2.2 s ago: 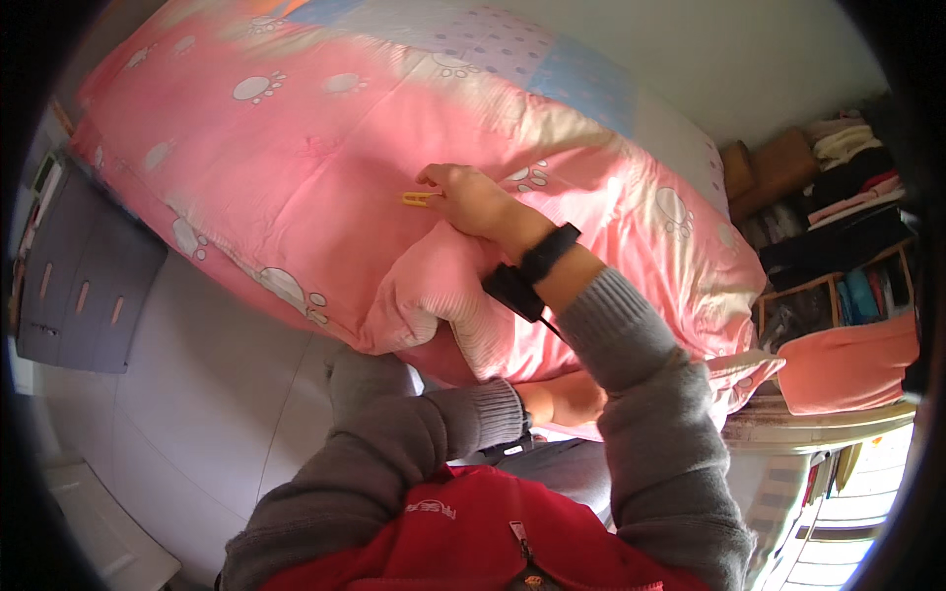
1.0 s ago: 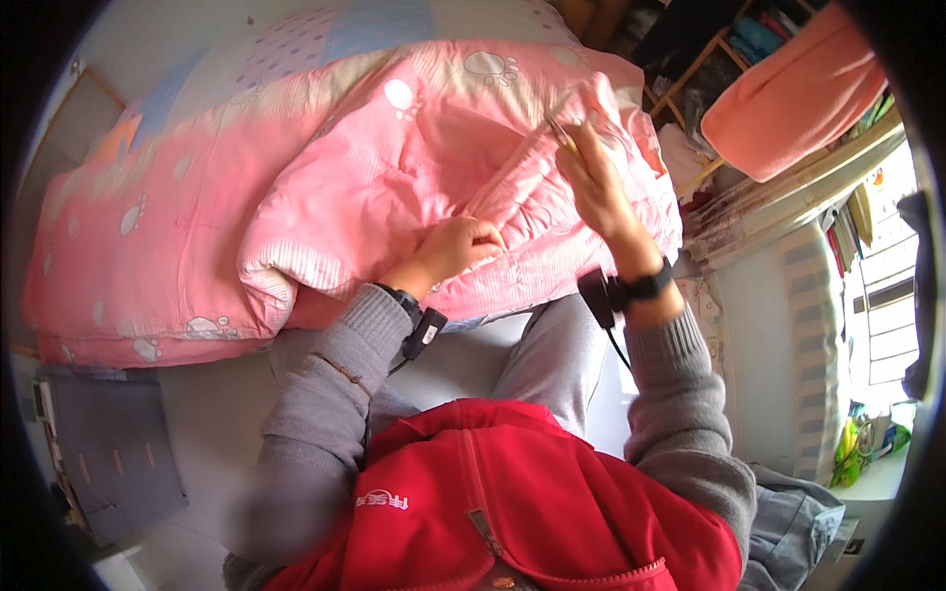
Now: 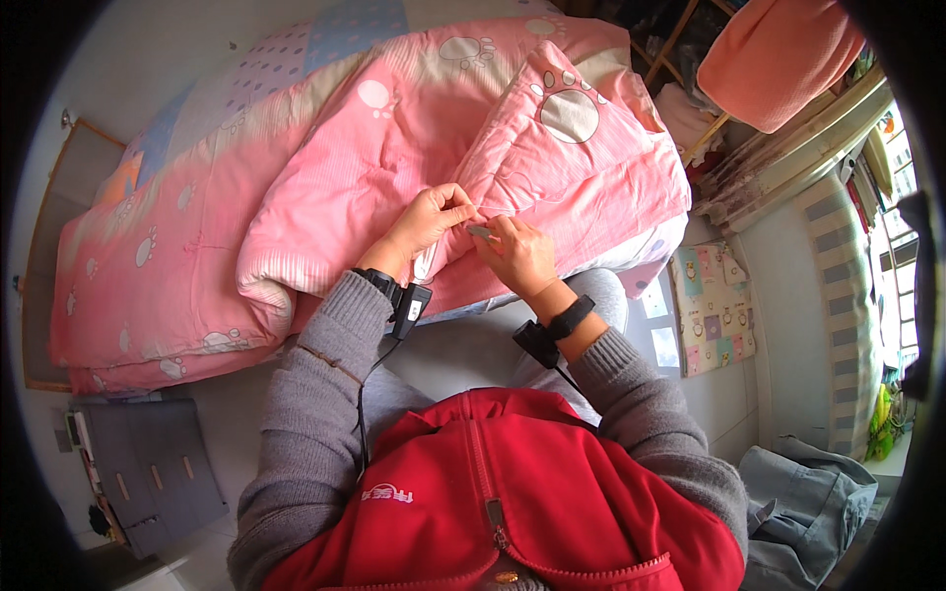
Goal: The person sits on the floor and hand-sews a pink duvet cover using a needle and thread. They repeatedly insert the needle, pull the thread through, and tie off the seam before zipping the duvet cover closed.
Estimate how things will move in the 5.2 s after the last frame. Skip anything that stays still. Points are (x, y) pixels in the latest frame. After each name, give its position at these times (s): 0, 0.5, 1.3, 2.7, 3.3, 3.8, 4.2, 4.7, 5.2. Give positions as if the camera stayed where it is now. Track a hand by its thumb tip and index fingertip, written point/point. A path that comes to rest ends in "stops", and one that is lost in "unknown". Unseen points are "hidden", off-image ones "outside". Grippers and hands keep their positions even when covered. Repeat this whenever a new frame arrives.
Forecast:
yellow thread snips: (485, 233) (563, 251) (470, 132) (470, 132) (470, 132) (543, 120) (535, 131) (335, 228) (303, 270)
pink paw-print duvet: (370, 207) (366, 203) (347, 206) (387, 192) (395, 182) (407, 178) (426, 182) (316, 172) (316, 172)
left hand: (475, 208)/(472, 212) (470, 219)/(469, 221) (453, 323)/(452, 318) (427, 294)/(438, 248) (467, 256)/(482, 221) (530, 128)/(529, 111) (526, 131)/(527, 128) (345, 223)/(356, 232) (304, 278)/(320, 278)
right hand: (479, 238)/(493, 230) (558, 252)/(565, 241) (479, 91)/(483, 74) (791, 242)/(787, 242) (663, 162)/(664, 168) (705, 161)/(708, 164) (713, 166)/(715, 168) (761, 175)/(757, 178) (842, 156)/(837, 165)

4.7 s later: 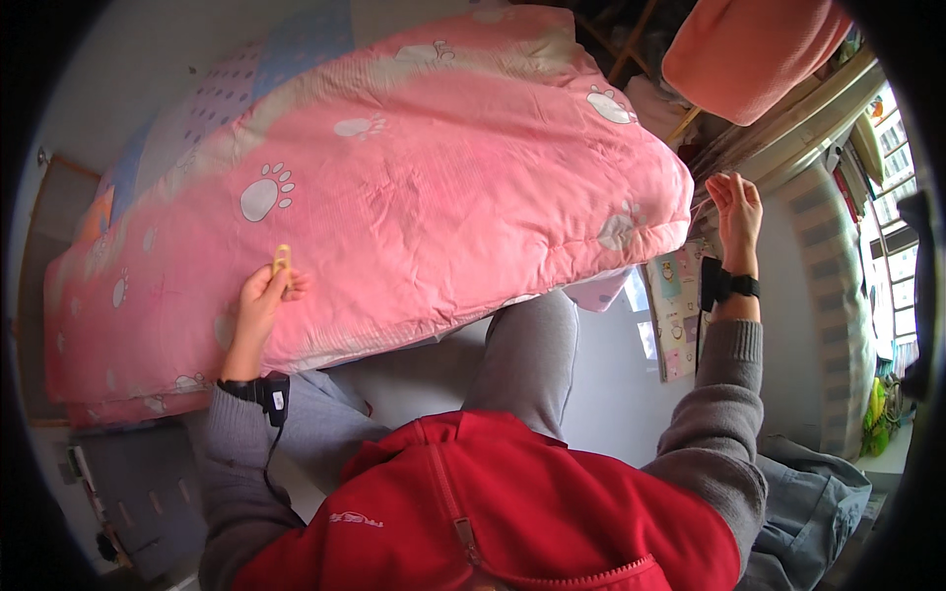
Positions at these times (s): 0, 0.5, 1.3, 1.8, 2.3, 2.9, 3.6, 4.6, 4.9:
yellow thread snips: (281, 266) (254, 314) (236, 335) (244, 282) (290, 258) (314, 247) (300, 265) (335, 249) (325, 252)
white and blue plastic stool: hidden hidden hidden hidden (431, 450) (371, 448) (372, 462) (299, 458) (284, 461)
left hand: (284, 266)/(297, 273) (251, 323)/(267, 321) (242, 339)/(220, 312) (298, 412)/(292, 400) (439, 461)/(436, 447) (383, 463)/(392, 464) (376, 476)/(385, 466) (304, 470)/(312, 475) (283, 467)/(296, 472)
right hand: (735, 175)/(731, 178) (833, 165)/(827, 177) (223, 341)/(228, 347) (233, 262)/(232, 268) (285, 242)/(281, 248) (313, 229)/(317, 231) (307, 241)/(310, 249) (343, 225)/(342, 227) (379, 219)/(377, 229)

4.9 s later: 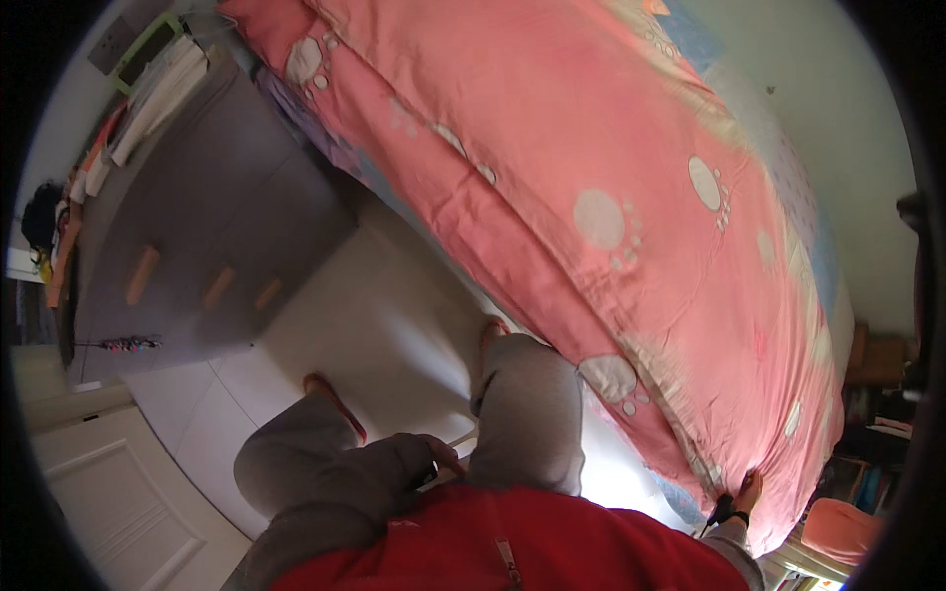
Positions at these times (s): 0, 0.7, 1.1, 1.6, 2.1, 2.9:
yellow thread snips: (750, 468) (756, 475) (767, 420) (773, 427) stops
pink paw-print duvet: (628, 222) (628, 222) (628, 222) (622, 223) (622, 199) (614, 209)
left hand: (463, 470)/(456, 473) (415, 243)/(415, 237) (421, 77)/(406, 62) (397, 45)/(400, 51) (387, 90)/(412, 56) (348, 58)/(362, 23)
right hand: (759, 469)/(754, 473) (769, 474)/(762, 472) (784, 422)/(779, 419) (677, 421)/(678, 415) (605, 334)/(611, 324) (611, 304)/(614, 283)

